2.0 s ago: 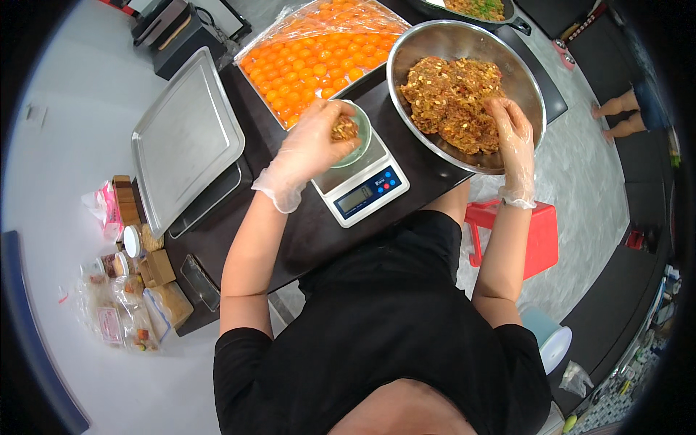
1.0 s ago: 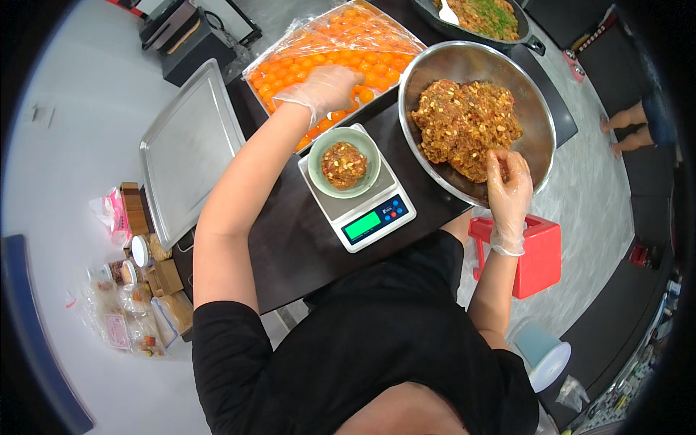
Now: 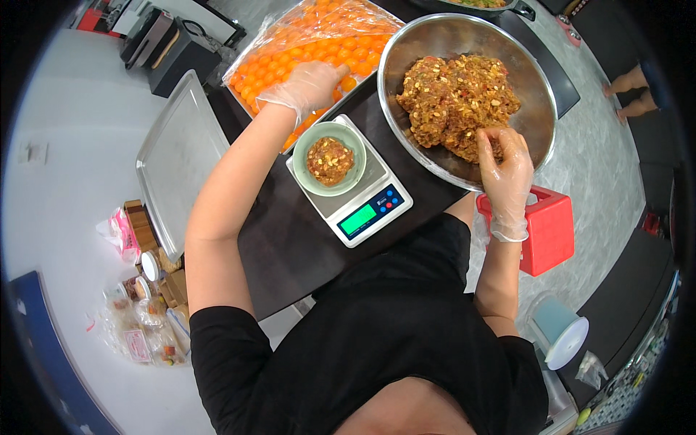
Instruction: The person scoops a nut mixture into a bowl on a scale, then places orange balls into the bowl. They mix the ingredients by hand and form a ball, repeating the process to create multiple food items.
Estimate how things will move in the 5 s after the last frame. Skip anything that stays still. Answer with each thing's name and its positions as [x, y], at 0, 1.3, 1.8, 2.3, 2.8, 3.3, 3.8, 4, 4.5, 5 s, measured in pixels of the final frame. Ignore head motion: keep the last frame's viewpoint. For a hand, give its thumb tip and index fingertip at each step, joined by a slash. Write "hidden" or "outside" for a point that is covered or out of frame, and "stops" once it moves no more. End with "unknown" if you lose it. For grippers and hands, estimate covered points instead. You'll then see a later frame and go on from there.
orange egg yolk ball: hidden hidden [320, 65] [348, 140] stops
left hand: [329, 95]/[343, 72] [343, 87]/[351, 76] [329, 84]/[329, 66] [320, 108]/[321, 99] [330, 96]/[336, 88] [333, 96]/[334, 85] [321, 134]/[327, 110] [310, 133]/[314, 106] [278, 183]/[276, 166] [284, 183]/[282, 166]
right hand: [482, 135]/[489, 137] [483, 137]/[489, 140] [481, 137]/[489, 139] [482, 135]/[490, 138] [482, 137]/[491, 139] [482, 136]/[491, 139] [483, 133]/[492, 138] [482, 132]/[491, 136] [468, 144]/[479, 151] [432, 174]/[448, 174]

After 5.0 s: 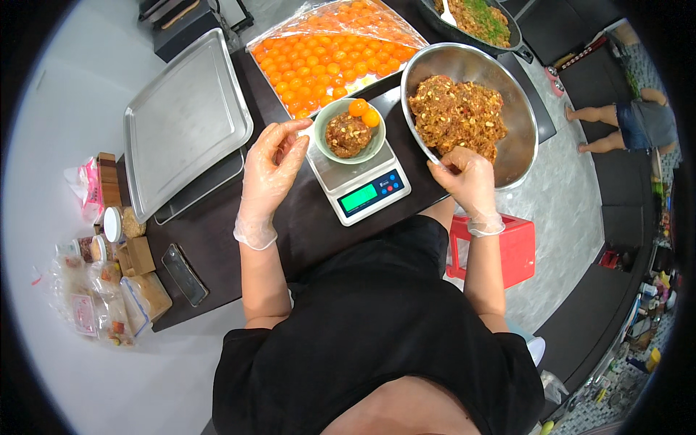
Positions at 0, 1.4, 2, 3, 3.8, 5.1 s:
portion of brown nut mixture: [347, 135] [347, 135] [331, 130] [353, 131] stops
left hand: [306, 142]/[307, 127] [316, 143]/[316, 123] [336, 139]/[331, 124] [349, 130]/[343, 118] [304, 129]/[300, 117] [450, 126]/[444, 117]
right hand: [434, 165]/[446, 168] [366, 135]/[357, 117] [345, 139]/[351, 129] [361, 104]/[358, 100] [479, 116]/[479, 107] [477, 132]/[478, 123]

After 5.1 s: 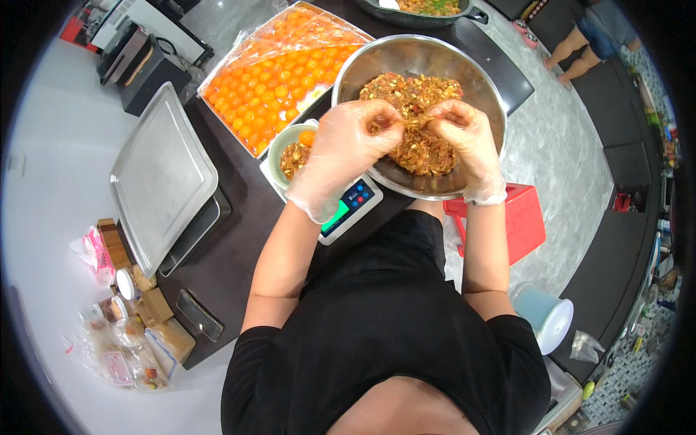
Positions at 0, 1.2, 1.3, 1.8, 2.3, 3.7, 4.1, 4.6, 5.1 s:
portion of brown nut mixture: [294, 160] [294, 160] [294, 160] [294, 160] [294, 160] [340, 120] [404, 106] [410, 125] [412, 118]
left hand: [397, 131]/[390, 122] [296, 163]/[297, 156] [298, 162]/[298, 155] [253, 170]/[252, 160] [253, 172]/[255, 167] [305, 105]/[328, 91] [370, 81]/[411, 75] [387, 80]/[422, 84] [392, 75]/[427, 83]
right hand: [430, 127]/[430, 116] [444, 121]/[451, 116] [443, 118]/[452, 112] [455, 114]/[460, 108] [418, 119]/[423, 106] [369, 137]/[338, 94] [393, 96]/[396, 86] [417, 70]/[409, 96] [417, 75]/[412, 92]

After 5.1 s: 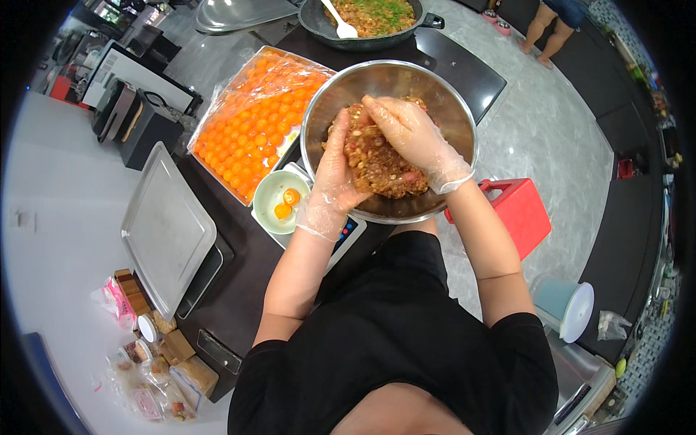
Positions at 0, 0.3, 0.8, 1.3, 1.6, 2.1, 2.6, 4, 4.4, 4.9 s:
portion of brown nut mixture: [372, 150] [371, 168] [350, 147] [351, 150] [256, 166] [231, 208] [263, 195] [235, 216] [271, 179] [340, 145]
orange egg yolk ball: [283, 211] [283, 211] [283, 211] [283, 211] [283, 211] [268, 207] [254, 204] [224, 223] [258, 187] [336, 157]
left hand: [344, 113]/[382, 111] [345, 127]/[379, 118] [312, 115]/[350, 109] [314, 123]/[354, 115] [239, 155]/[251, 141] [212, 207]/[220, 187] [240, 196]/[255, 174] [213, 220]/[225, 191] [247, 184]/[261, 154] [328, 158]/[326, 128]
right hand: [364, 109]/[368, 124] [348, 126]/[362, 140] [366, 97]/[366, 105] [365, 96]/[356, 103] [366, 122]/[372, 117] [292, 210]/[284, 202] [268, 211]/[256, 191] [289, 198]/[284, 190] [298, 211]/[287, 158] [358, 159]/[370, 109]

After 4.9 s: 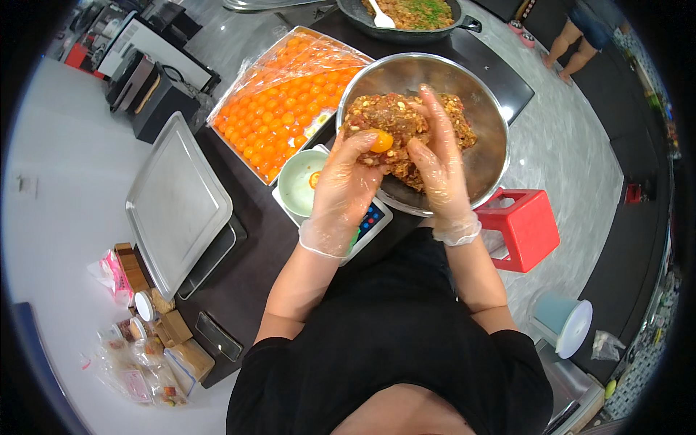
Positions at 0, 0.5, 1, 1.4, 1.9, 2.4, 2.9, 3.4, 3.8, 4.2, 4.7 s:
portion of brown nut mixture: [385, 128] [370, 124] [346, 152] [365, 153] [344, 151] [331, 155] [340, 158] [312, 169] [250, 197] [273, 195] [302, 180]
orange egg yolk ball: [380, 140] [369, 137] [346, 167] [368, 169] [344, 165] [331, 168] [351, 173] [314, 188] [248, 210] [276, 212] [305, 194]
orange egg yolk ball: [315, 179] [315, 179] [315, 179] [315, 179] hidden hidden hidden hidden hidden [303, 155] [295, 163]
left hand: [373, 139]/[370, 110] [363, 132]/[367, 109] [337, 162]/[342, 135] [363, 165]/[363, 132] [335, 160]/[338, 133] [322, 163]/[325, 137] [341, 161]/[344, 137] [292, 167]/[303, 150] [228, 202]/[238, 180] [264, 199]/[261, 177] [290, 187]/[295, 158]
right hand: [404, 144]/[419, 97] [450, 127]/[449, 108] [443, 155]/[446, 151] [396, 155]/[388, 144] [438, 142]/[436, 129] [433, 147]/[433, 142] [364, 165]/[359, 148] [336, 173]/[326, 152] [325, 186]/[323, 182] [300, 167]/[306, 145] [308, 171]/[304, 147]

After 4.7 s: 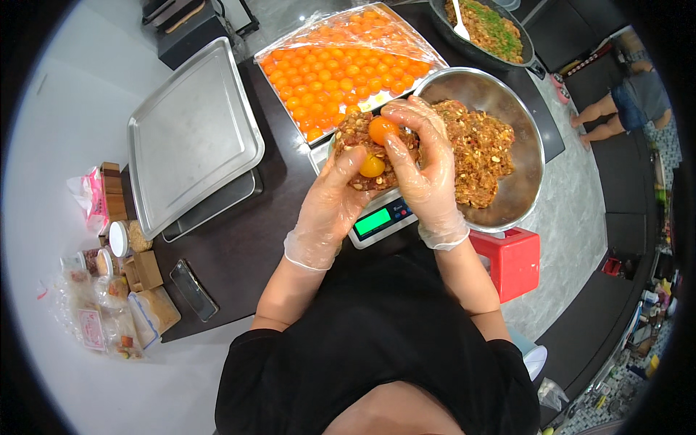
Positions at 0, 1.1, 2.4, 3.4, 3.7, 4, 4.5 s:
portion of brown nut mixture: [372, 150] [487, 149] [490, 146] [520, 159] [506, 146] [512, 157] [510, 157]
orange egg yolk ball: [371, 165] [485, 167] [474, 145] [511, 165] [499, 156] [510, 160] [508, 160]
orange egg yolk ball: [383, 130] [495, 141] [491, 128] [529, 149] [514, 136] [514, 138] hidden
left hand: [360, 152]/[364, 125] [491, 154]/[484, 120] [472, 112]/[479, 113] [512, 135]/[505, 106] [498, 126]/[493, 103] [496, 117]/[508, 120] [503, 129]/[506, 113]
right hand: [385, 143]/[390, 119] [497, 146]/[500, 135] [475, 167]/[515, 123] [520, 165]/[548, 134] [501, 155]/[532, 121] [483, 172]/[538, 130] [507, 151]/[525, 129]

